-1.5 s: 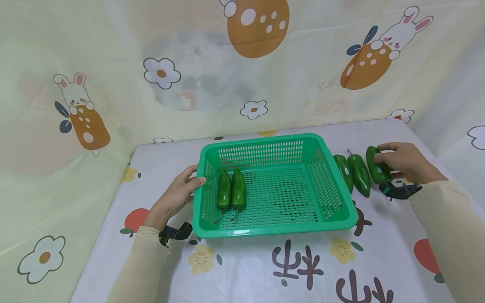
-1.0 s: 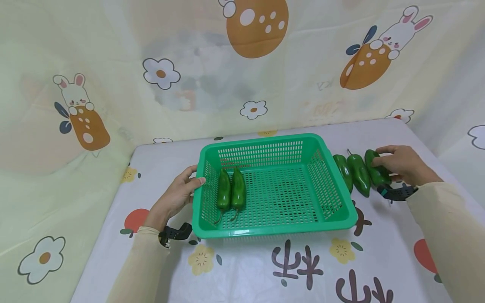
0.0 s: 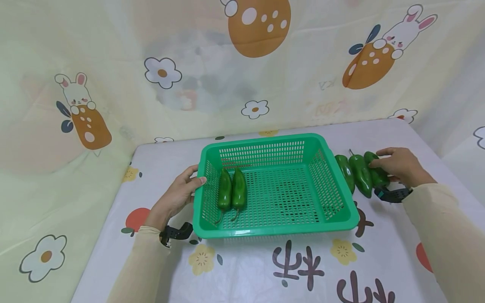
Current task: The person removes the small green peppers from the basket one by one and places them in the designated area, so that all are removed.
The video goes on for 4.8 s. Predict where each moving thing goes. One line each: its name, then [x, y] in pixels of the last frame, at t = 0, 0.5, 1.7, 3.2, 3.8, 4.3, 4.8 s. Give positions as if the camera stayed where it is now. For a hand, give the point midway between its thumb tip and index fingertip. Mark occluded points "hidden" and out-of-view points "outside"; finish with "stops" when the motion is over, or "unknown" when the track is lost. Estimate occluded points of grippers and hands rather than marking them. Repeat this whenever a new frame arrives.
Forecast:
small green pepper: [239, 190] [239, 190] [239, 190] [244, 187] [255, 175] [270, 169] [289, 168]
right hand: [379, 160] [379, 152] [255, 167] [248, 175] [260, 166] [276, 159] [294, 156]

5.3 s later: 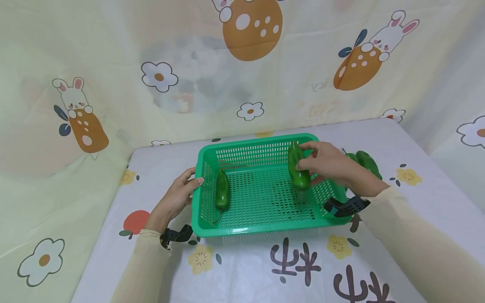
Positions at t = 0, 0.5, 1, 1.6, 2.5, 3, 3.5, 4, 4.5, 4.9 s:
small green pepper: [299, 167] [312, 168] [329, 170] [348, 176] [358, 198] [358, 210] [359, 214] [358, 215] [357, 215] [349, 210]
right hand: [302, 156] [318, 157] [335, 158] [355, 163] [366, 186] [362, 199] [362, 202] [362, 203] [363, 200] [361, 179]

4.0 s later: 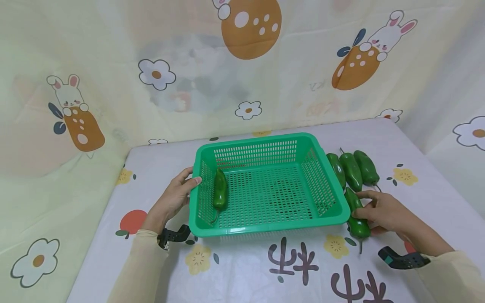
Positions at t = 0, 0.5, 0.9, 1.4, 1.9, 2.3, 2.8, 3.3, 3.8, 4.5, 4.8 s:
small green pepper: [357, 215] [355, 215] [349, 209] stops
small green pepper: [220, 190] [220, 190] [220, 190] [220, 190] [220, 190] [220, 190] [220, 191] [221, 194] [222, 192] [236, 181] [250, 178]
right hand: [360, 202] [361, 199] [359, 178] [309, 158] [251, 162] [234, 166] [227, 176] [225, 186] [225, 180] [239, 170] [253, 166]

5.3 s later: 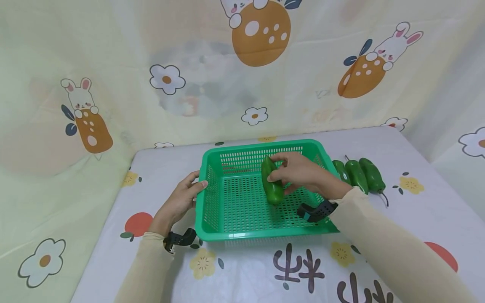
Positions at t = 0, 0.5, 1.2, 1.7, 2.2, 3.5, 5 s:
small green pepper: [272, 181] [292, 181] [312, 181] [323, 182] [333, 183] [364, 189] [382, 213]
right hand: [276, 167] [296, 166] [316, 166] [327, 167] [337, 169] [369, 172] [385, 197]

